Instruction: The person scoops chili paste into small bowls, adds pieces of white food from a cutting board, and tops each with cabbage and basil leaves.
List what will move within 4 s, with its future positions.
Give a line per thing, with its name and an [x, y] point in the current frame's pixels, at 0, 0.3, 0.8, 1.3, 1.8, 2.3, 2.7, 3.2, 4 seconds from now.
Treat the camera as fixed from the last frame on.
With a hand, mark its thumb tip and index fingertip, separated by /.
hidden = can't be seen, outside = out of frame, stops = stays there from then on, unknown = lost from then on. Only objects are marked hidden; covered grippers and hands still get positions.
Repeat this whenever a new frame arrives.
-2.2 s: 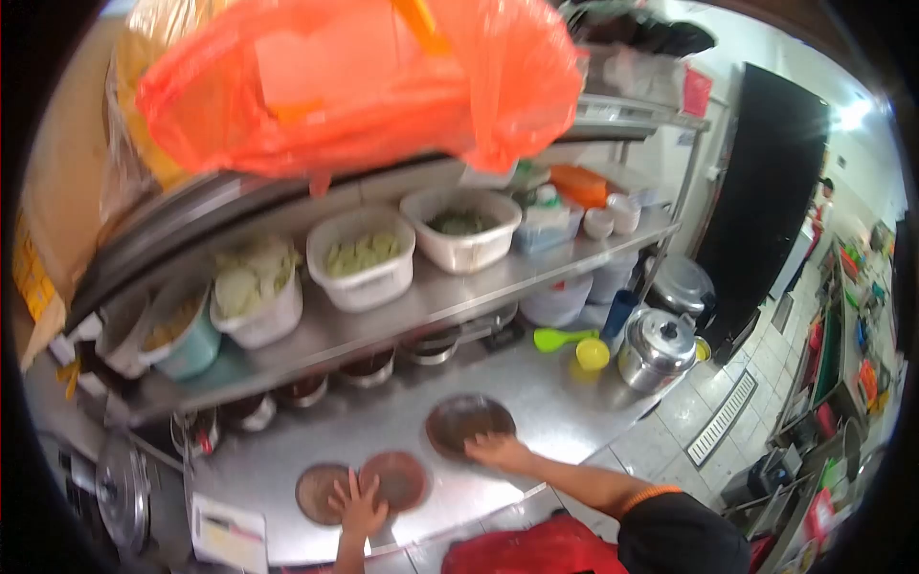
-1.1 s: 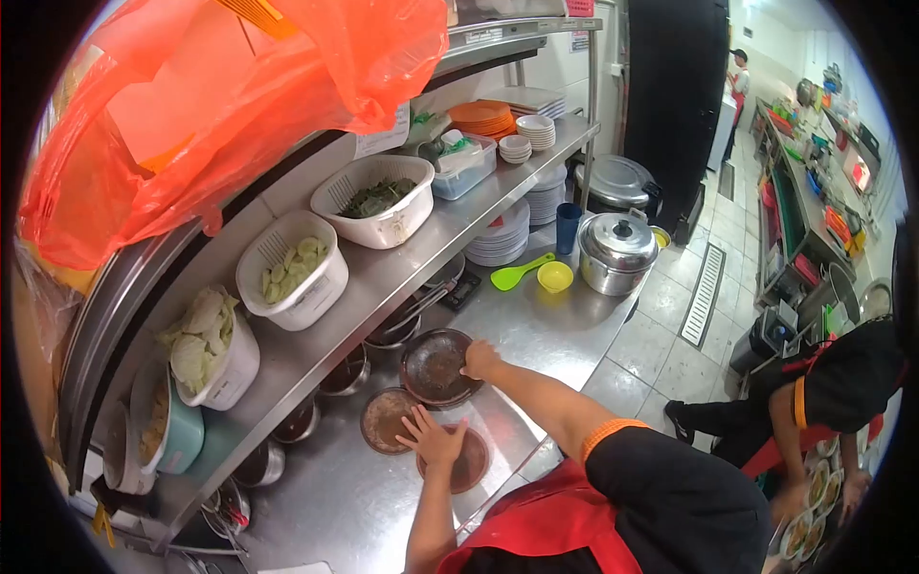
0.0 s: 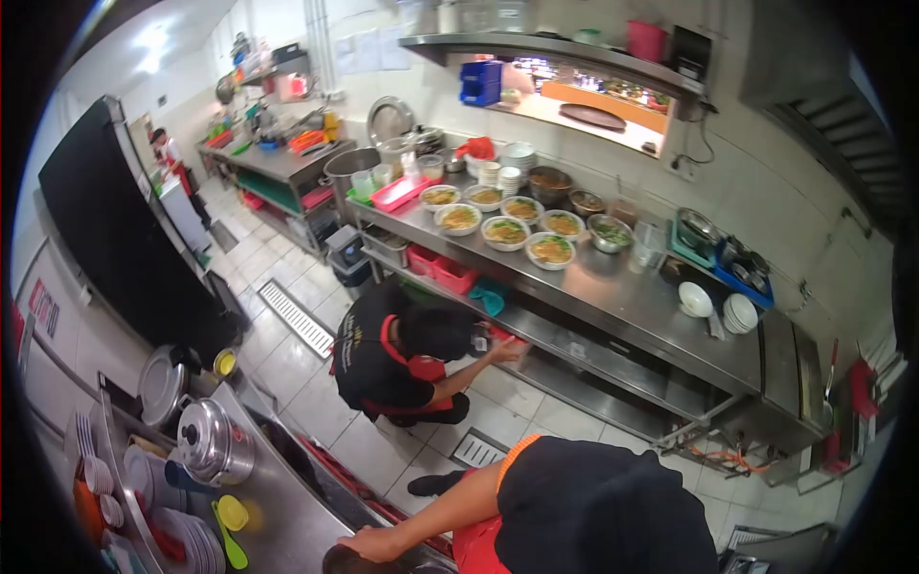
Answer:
large black clay bowl: [349, 563] [362, 569] outside outside stops
left hand: [360, 540]/[311, 547] [375, 538]/[327, 543] [373, 548]/[327, 558] outside outside unknown
right hand: [363, 556]/[335, 541] [371, 569]/[349, 555] outside/[366, 568] [491, 453]/[476, 450] outside outside outside outside outside

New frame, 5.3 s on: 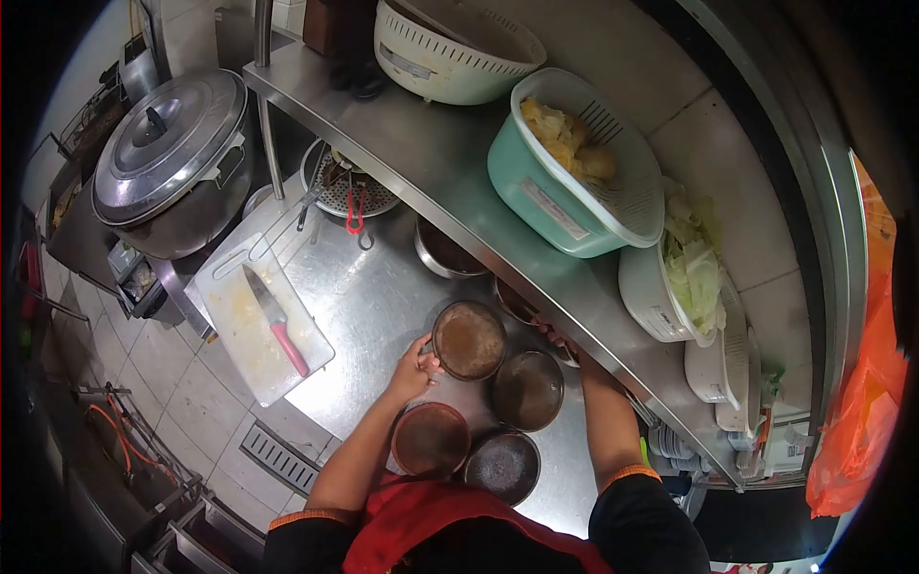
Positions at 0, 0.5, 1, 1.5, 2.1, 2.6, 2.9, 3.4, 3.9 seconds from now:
small reddish clay bowl: [431, 441] [431, 441] [431, 441] [431, 441] [431, 441] [431, 441] [431, 441] [434, 440] [445, 380]
metal spoon: hidden hidden [529, 322] [542, 339] [556, 358] [552, 375] [550, 384] [546, 401] hidden
left hand: [437, 362]/[431, 336] [446, 360]/[434, 329] [445, 358]/[437, 340] [511, 406]/[485, 404] [504, 395]/[491, 389] [503, 406]/[487, 389] [479, 420]/[475, 394] [443, 415]/[436, 397] [421, 360]/[412, 350]
right hand: [550, 299]/[542, 302] [539, 334]/[542, 328] [544, 334]/[538, 333] [551, 308]/[555, 304] [569, 382]/[565, 385] [570, 333]/[575, 327] [567, 316]/[569, 313] [561, 415]/[562, 414] [546, 297]/[546, 296]

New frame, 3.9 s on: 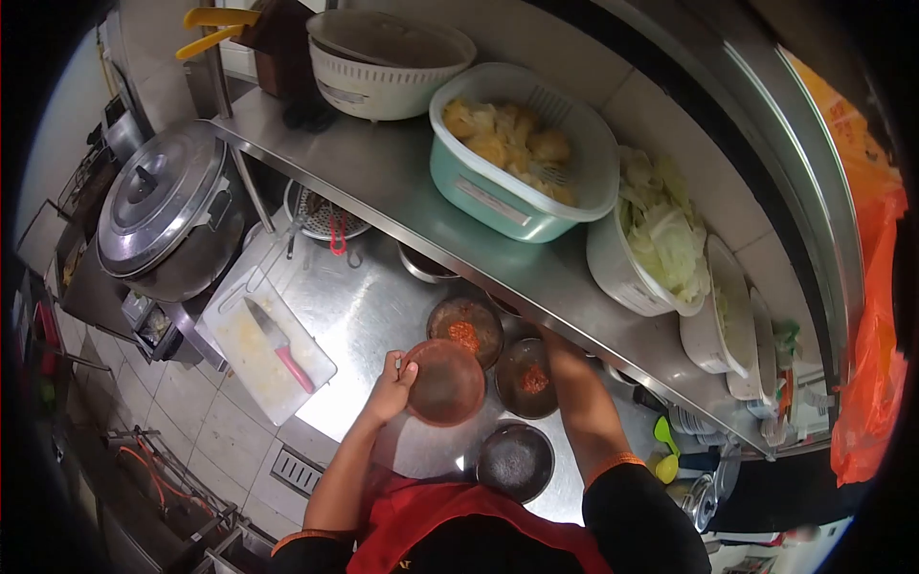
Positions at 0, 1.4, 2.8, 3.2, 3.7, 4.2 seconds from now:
small reddish clay bowl: [442, 382] [471, 329] [413, 393] stops
large black clay bowl: [515, 462] [515, 462] [500, 455] [486, 448] stops
metal spoon: hidden [493, 338] [550, 351] [509, 455] hidden hidden
left hand: [414, 364]/[407, 356] [442, 310]/[435, 306] [478, 443]/[469, 432] [451, 443]/[446, 443] [449, 451]/[442, 456] [449, 452]/[441, 459]
right hand: [533, 288]/[534, 287] [528, 354]/[527, 347] [565, 373]/[559, 378] [534, 475]/[535, 472] [546, 333]/[549, 333] [548, 323]/[551, 321]

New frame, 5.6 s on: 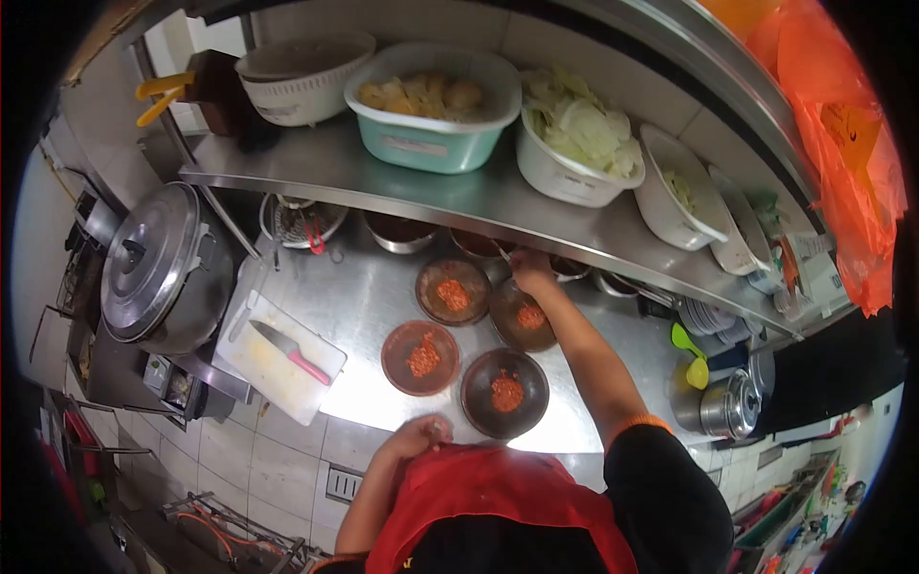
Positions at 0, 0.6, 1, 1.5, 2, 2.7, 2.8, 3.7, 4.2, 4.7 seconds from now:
large black clay bowl: [504, 393] [504, 393] [504, 392] [524, 396] [539, 405] [563, 401] [566, 401] [565, 404] [569, 405] [576, 410]
metal spoon: [503, 251] [519, 306] [530, 344] [542, 391] [568, 422] [572, 435] [587, 411] [599, 409] [601, 387] [599, 421]
left hand: [445, 437]/[444, 435] [398, 440]/[403, 436] [466, 403]/[454, 397] [490, 384]/[489, 368] [531, 444]/[524, 446] [540, 424]/[524, 420] [534, 410]/[518, 403] [527, 395]/[524, 382] [531, 385]/[529, 373] [535, 417]/[525, 409]
right hand: [512, 263]/[514, 264] [520, 230]/[522, 219] [554, 404]/[552, 401] [557, 398]/[554, 395] [584, 428]/[582, 427] [591, 437]/[589, 435] [600, 418]/[599, 416] [619, 409]/[615, 407] [619, 398]/[612, 389] [612, 435]/[611, 430]

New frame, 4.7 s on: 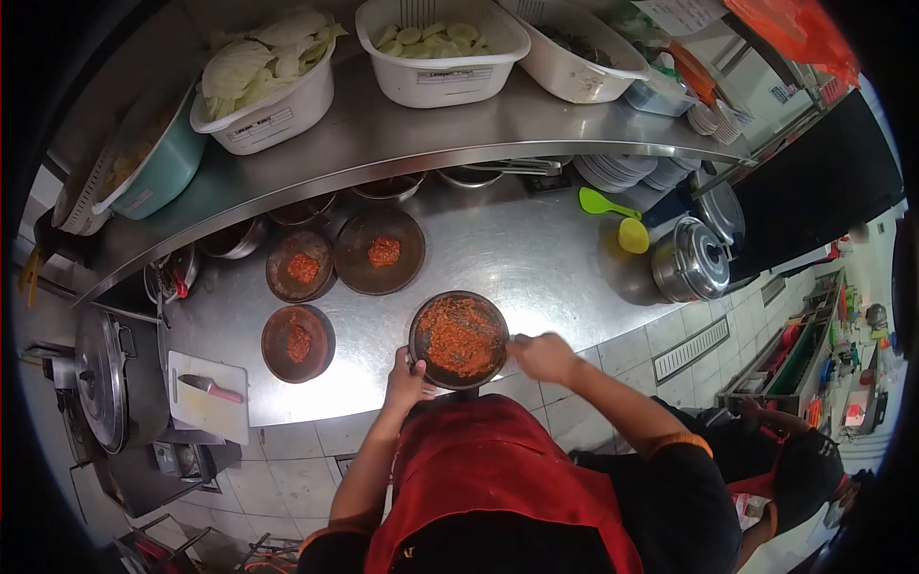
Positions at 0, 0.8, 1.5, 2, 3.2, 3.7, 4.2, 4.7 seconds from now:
small reddish clay bowl: [297, 343] [297, 343] [297, 343] [297, 343] [296, 346] [255, 418] [228, 551] [191, 563]
large black clay bowl: [458, 340] [466, 335] [474, 337] [480, 337] [464, 329] stops
metal spoon: [497, 342] [483, 378] [508, 346] hidden [305, 336] [262, 420] [211, 550] [168, 556]
left hand: [424, 360]/[417, 353] [450, 370]/[445, 365] [447, 382]/[440, 366] [460, 387]/[454, 372] [281, 370]/[279, 366] [234, 441]/[240, 421] [224, 567]/[224, 552] outside/[189, 563]
right hand: [519, 354]/[516, 348] [505, 384]/[501, 374] [519, 374]/[521, 368] [501, 388]/[502, 376] [317, 343]/[318, 340] [264, 408]/[261, 409] [214, 545]/[216, 548] [168, 555]/[170, 554]

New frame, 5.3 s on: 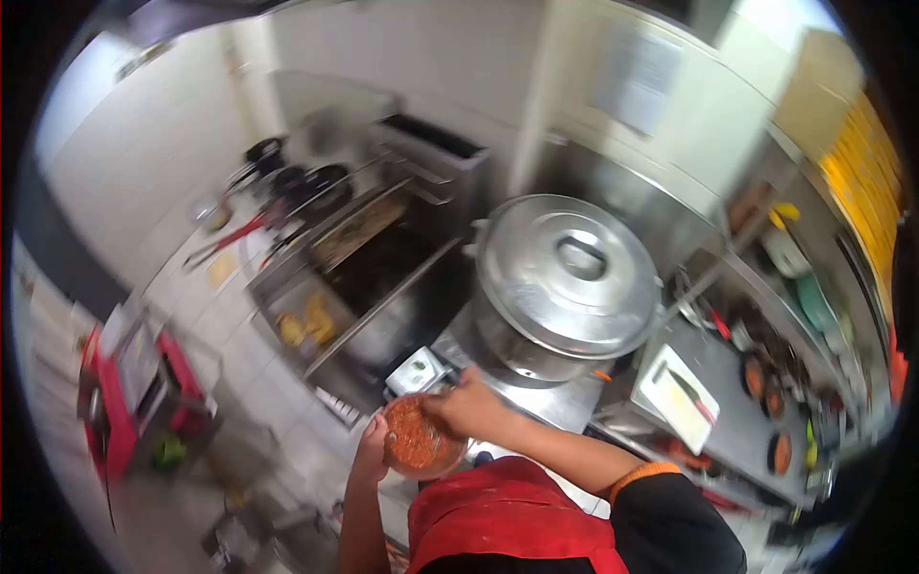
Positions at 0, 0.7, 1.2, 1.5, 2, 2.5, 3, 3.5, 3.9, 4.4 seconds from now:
small reddish clay bowl: [422, 436] [486, 442] [523, 443] [412, 438] [250, 403] [246, 439] [249, 447] [251, 448] [255, 443] [235, 425]
metal spoon: [429, 413] [485, 436] [513, 446] [423, 442] [280, 415] [270, 443] [272, 447] [273, 447] [277, 444] [258, 427]
wire mesh skimmer: [692, 298] [701, 303] [743, 316] [655, 287] [398, 224] [400, 272] [373, 295] [368, 289] [365, 282] [296, 287]
golden fried food pieces: hidden hidden hidden hidden [393, 289] [393, 289] [383, 301] [361, 299] [357, 289] [301, 295]
left hand: [373, 418]/[393, 408] [505, 402]/[511, 400] [471, 445]/[485, 437] unknown
right hand: [439, 416]/[435, 413] [690, 331]/[701, 330] [747, 398]/[751, 387] unknown

